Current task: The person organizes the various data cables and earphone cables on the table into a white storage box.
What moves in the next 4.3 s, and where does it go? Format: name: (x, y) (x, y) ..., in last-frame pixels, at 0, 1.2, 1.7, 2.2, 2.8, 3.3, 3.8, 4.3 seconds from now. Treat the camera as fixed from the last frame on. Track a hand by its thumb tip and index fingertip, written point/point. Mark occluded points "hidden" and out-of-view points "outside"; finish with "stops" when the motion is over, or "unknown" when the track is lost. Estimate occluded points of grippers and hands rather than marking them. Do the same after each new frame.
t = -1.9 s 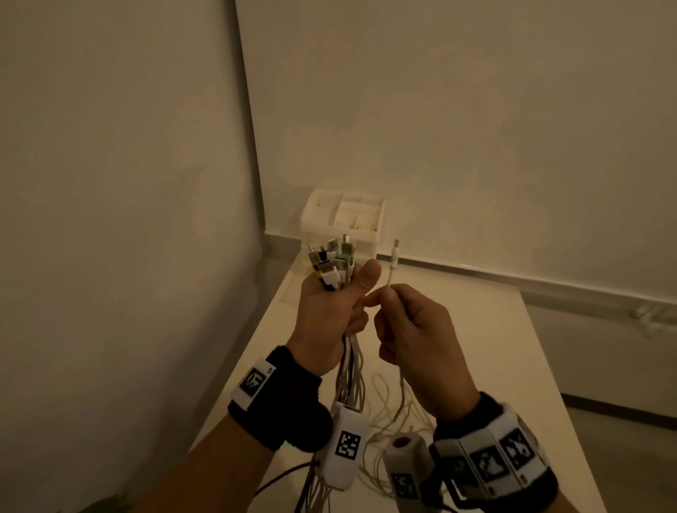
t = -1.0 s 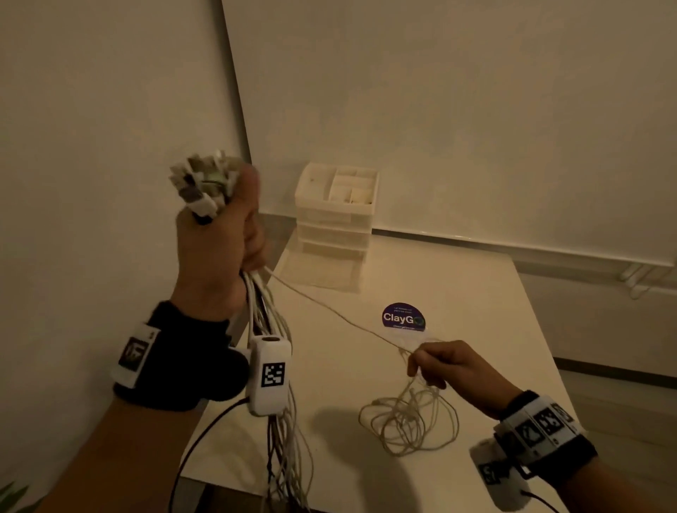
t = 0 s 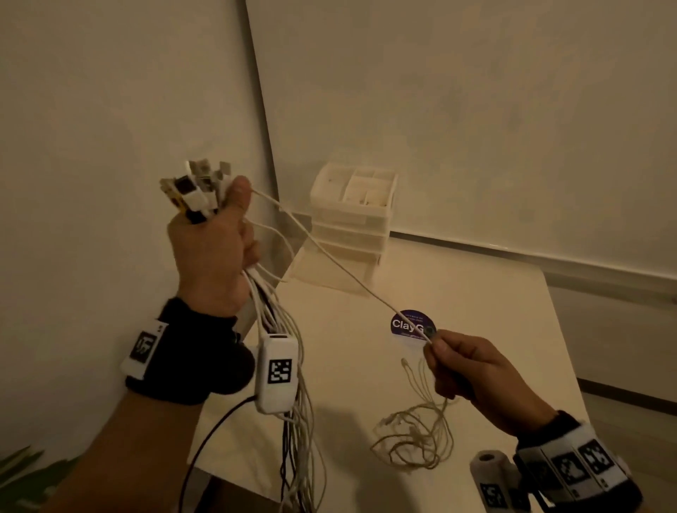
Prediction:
bundle of assorted data cables: (257, 291) (273, 312) (195, 348) (130, 408) (158, 407) (208, 396) (216, 409) (257, 387)
white data cable: (376, 294) (381, 312) (375, 421) outside hidden hidden hidden hidden
white data cable: (417, 439) (417, 439) (417, 439) (417, 439) (417, 439) (417, 439) (417, 439) (418, 460)
left hand: (248, 184)/(241, 202) (306, 223)/(301, 231) (225, 245)/(235, 261) (184, 316)/(175, 329) (151, 346)/(144, 356) (189, 321)/(191, 330) (259, 326)/(252, 334) (282, 292)/(270, 310)
right hand: (432, 341)/(437, 371) (426, 358)/(430, 386) unknown

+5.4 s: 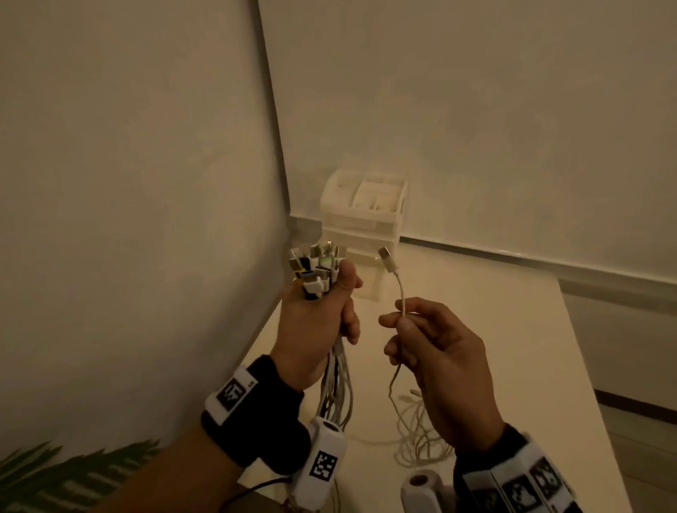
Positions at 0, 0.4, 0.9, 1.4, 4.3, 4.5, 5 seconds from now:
bundle of assorted data cables: (334, 360) (340, 365) (265, 284) (365, 312) (211, 393) (239, 418) (230, 386)
white data cable: (396, 386) (372, 394) (369, 338) (403, 363) (211, 500) hidden hidden
left hand: (350, 263)/(357, 286) (378, 272)/(372, 288) (245, 164)/(234, 211) (401, 303)/(399, 305) (256, 307)/(245, 322) (290, 348)/(276, 357) (180, 302)/(188, 320)
right hand: (405, 326)/(399, 309) (359, 323)/(355, 310) (404, 365)/(398, 380) (404, 294)/(411, 322) outside/(380, 460) (202, 447)/(209, 410) (248, 475)/(277, 501)

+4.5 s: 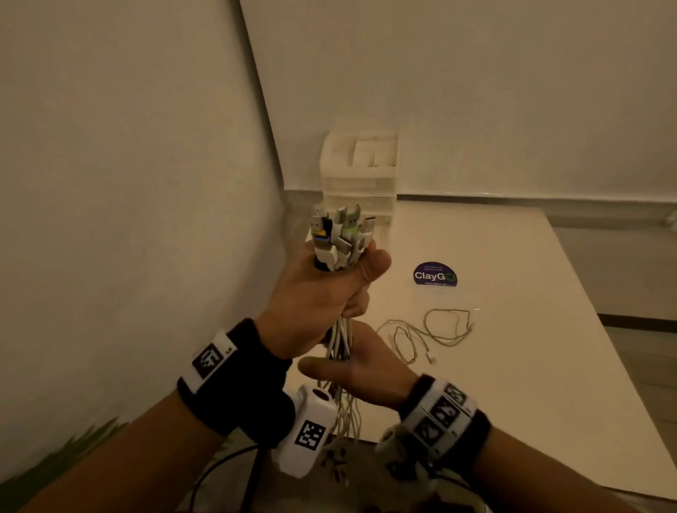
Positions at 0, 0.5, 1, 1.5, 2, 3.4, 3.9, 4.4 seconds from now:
bundle of assorted data cables: (340, 328) (316, 311) (367, 270) (370, 285) (392, 264) (345, 240) (417, 243) (340, 246)
thin white data cable: (425, 334) (425, 334) (425, 334) (430, 327) (456, 300) (461, 250) (465, 279) (436, 231)
left hand: (387, 251)/(369, 266) (333, 191)/(312, 227) (372, 189)/(340, 226) (372, 216)/(371, 215) (384, 183)/(385, 209) (338, 155)/(327, 187) (451, 231)/(451, 227) (330, 168)/(331, 179)
right hand: (303, 364)/(298, 337) (325, 402)/(355, 417) (391, 413)/(373, 384) (447, 385)/(433, 364) (477, 260)/(468, 259) (457, 278)/(458, 294) (452, 229)/(446, 248) (464, 275)/(463, 289)

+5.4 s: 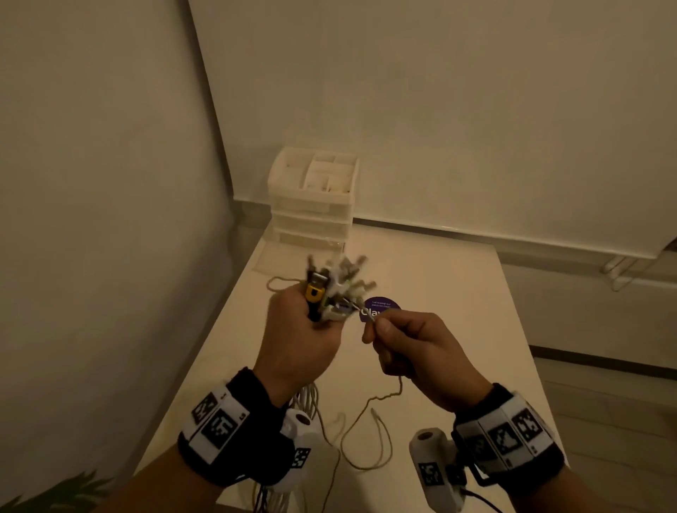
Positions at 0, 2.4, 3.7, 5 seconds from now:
bundle of assorted data cables: (323, 317) (139, 430) (155, 395) outside
thin white data cable: (376, 407) outside hidden hidden
left hand: (349, 304)/(356, 296) (175, 308)/(180, 335) (105, 263)/(55, 305) (240, 436)/(237, 406)
right hand: (381, 323)/(367, 342) outside (226, 495)/outside unknown

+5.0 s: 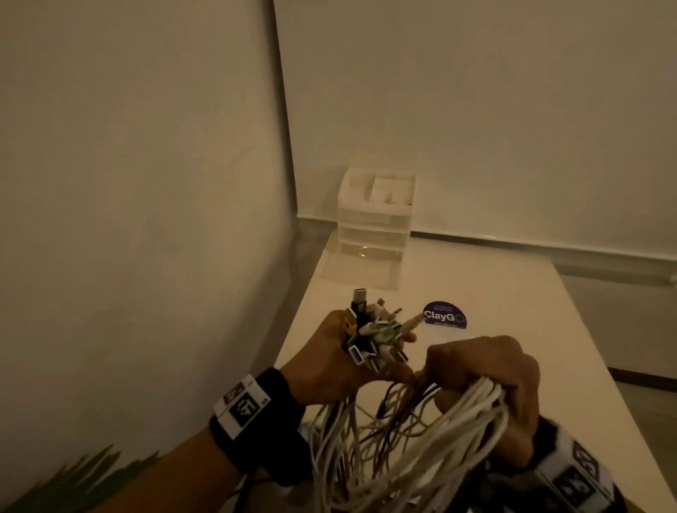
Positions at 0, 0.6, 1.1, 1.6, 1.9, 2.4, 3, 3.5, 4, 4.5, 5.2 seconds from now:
bundle of assorted data cables: (402, 434) (439, 408) (468, 387) (452, 397) (419, 302) (414, 296) (406, 322) (405, 352) (372, 304) (336, 295) (390, 355)

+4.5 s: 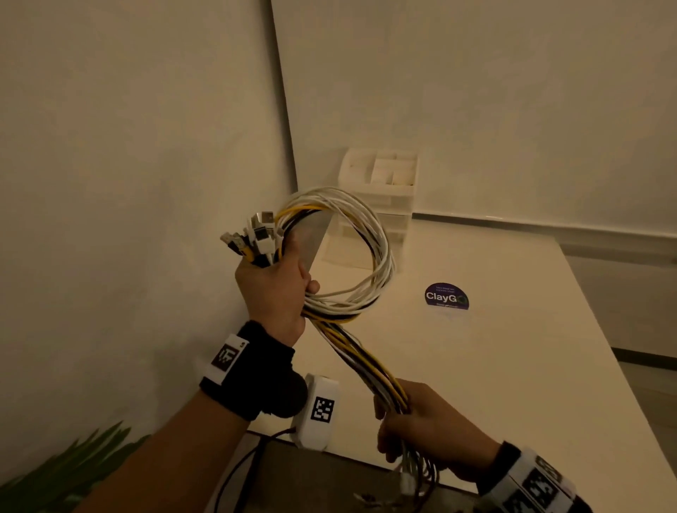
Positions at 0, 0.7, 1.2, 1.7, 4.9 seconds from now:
bundle of assorted data cables: (333, 275) (386, 332) (404, 305) (374, 209) hidden
left hand: (294, 230)/(294, 254) (367, 308)/(349, 312) (377, 282)/(361, 292) (350, 164)/(348, 177) unknown
right hand: (388, 428)/(383, 424) (451, 331)/(440, 324) (481, 298)/(496, 290) (421, 332)/(424, 330) unknown

